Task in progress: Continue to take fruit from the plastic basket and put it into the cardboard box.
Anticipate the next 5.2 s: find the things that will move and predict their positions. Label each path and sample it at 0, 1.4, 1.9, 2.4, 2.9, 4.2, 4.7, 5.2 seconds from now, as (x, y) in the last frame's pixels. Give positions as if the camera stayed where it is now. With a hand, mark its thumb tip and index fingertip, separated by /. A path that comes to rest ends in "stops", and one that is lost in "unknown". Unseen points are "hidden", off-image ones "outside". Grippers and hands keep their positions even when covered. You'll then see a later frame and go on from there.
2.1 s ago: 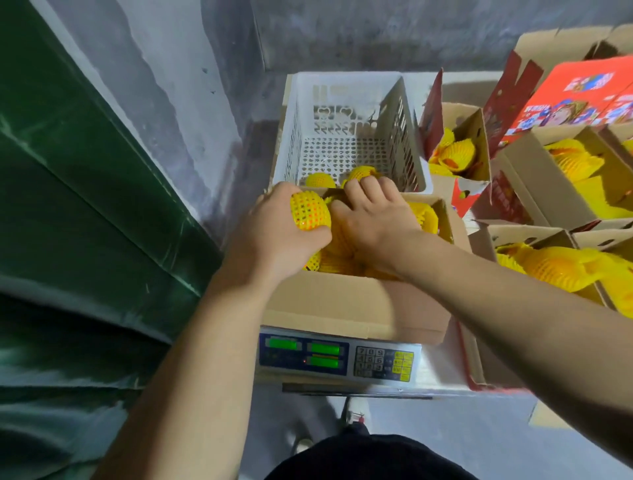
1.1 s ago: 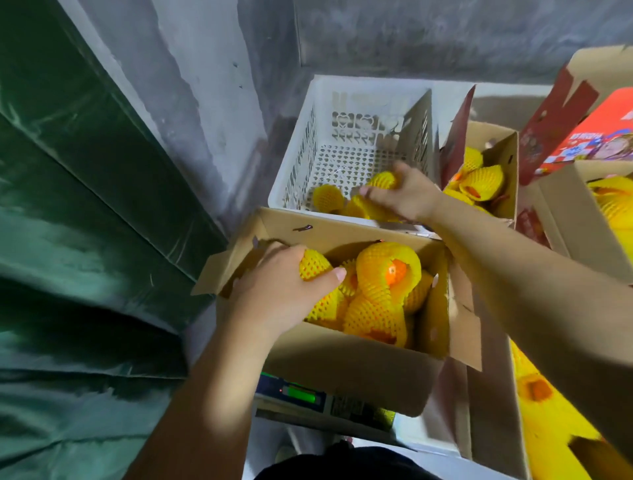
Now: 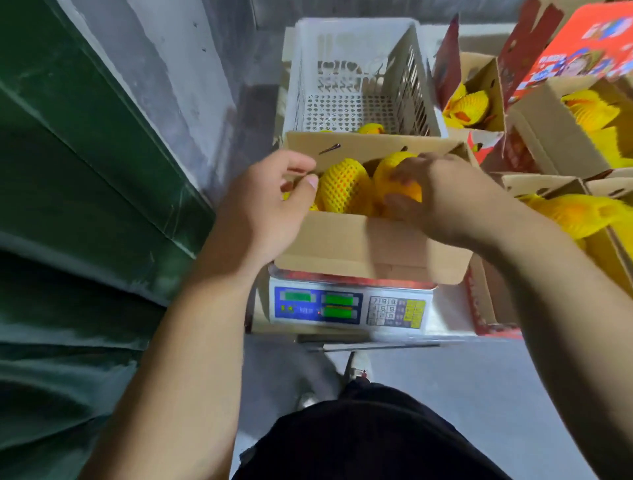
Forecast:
orange fruit in yellow foam net: (360, 135) (360, 135) (360, 135) (360, 135) (360, 135) (316, 162) (303, 171) (303, 171)
left hand: (308, 176)/(314, 163) (271, 201)/(283, 190) (340, 95)/(348, 93) (338, 104)/(342, 103) (333, 117)/(337, 118) (291, 163)/(289, 133) (276, 209)/(284, 203) (266, 250)/(273, 244)
right hand: (385, 199)/(389, 182) (317, 198)/(312, 184) (378, 113)/(373, 108) (368, 161)/(347, 144) (349, 157)/(359, 143) (309, 145)/(323, 122) (290, 220)/(292, 189) (286, 266)/(283, 228)

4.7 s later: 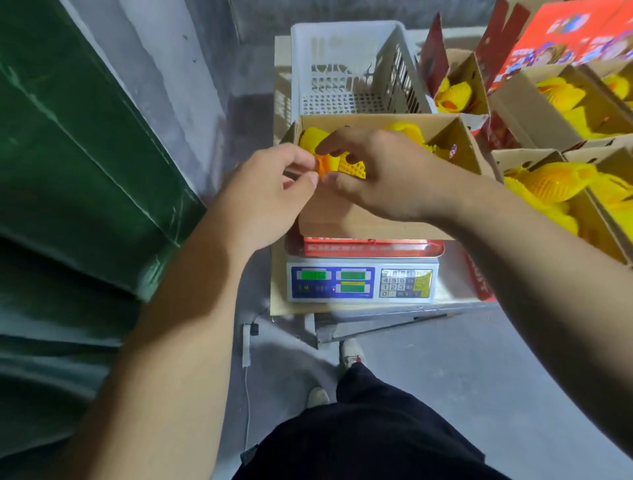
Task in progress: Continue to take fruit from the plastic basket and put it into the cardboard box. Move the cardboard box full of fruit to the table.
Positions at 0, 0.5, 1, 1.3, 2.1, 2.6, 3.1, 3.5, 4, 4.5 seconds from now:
open cardboard fruit box: (381, 180) (381, 180) (381, 180) (381, 180) (373, 184) (373, 190) (388, 175) (500, 140) outside outside
left hand: (311, 170)/(316, 166) (306, 204)/(312, 199) (301, 214)/(308, 205) (299, 201)/(308, 188) (309, 169)/(300, 136) (310, 173)/(323, 152) (317, 123)/(345, 107) (421, 76)/(461, 49) outside outside
right hand: (326, 177)/(322, 154) (329, 211)/(321, 184) (338, 218)/(331, 192) (366, 188)/(357, 171) (453, 165)/(462, 118) (472, 173)/(456, 149) (516, 179)/(496, 164) outside outside outside

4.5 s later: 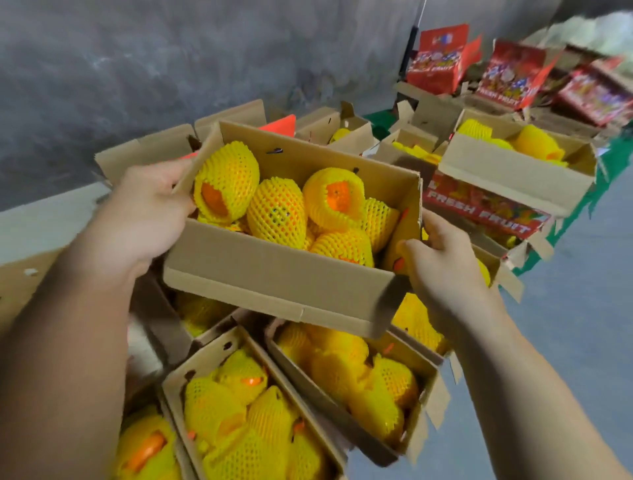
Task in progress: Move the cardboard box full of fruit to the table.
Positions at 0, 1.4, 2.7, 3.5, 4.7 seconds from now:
open cardboard fruit box: (297, 226) (307, 212) (319, 210) (325, 210) (329, 209)
left hand: (203, 200)/(234, 169) (307, 218)/(282, 193) (341, 244)/(330, 248) (353, 253)/(344, 245) (267, 293)/(269, 285)
right hand: (406, 244)/(385, 215) (357, 212)/(349, 208) (351, 221)/(362, 228) (351, 220)/(343, 201) (357, 248)/(334, 251)

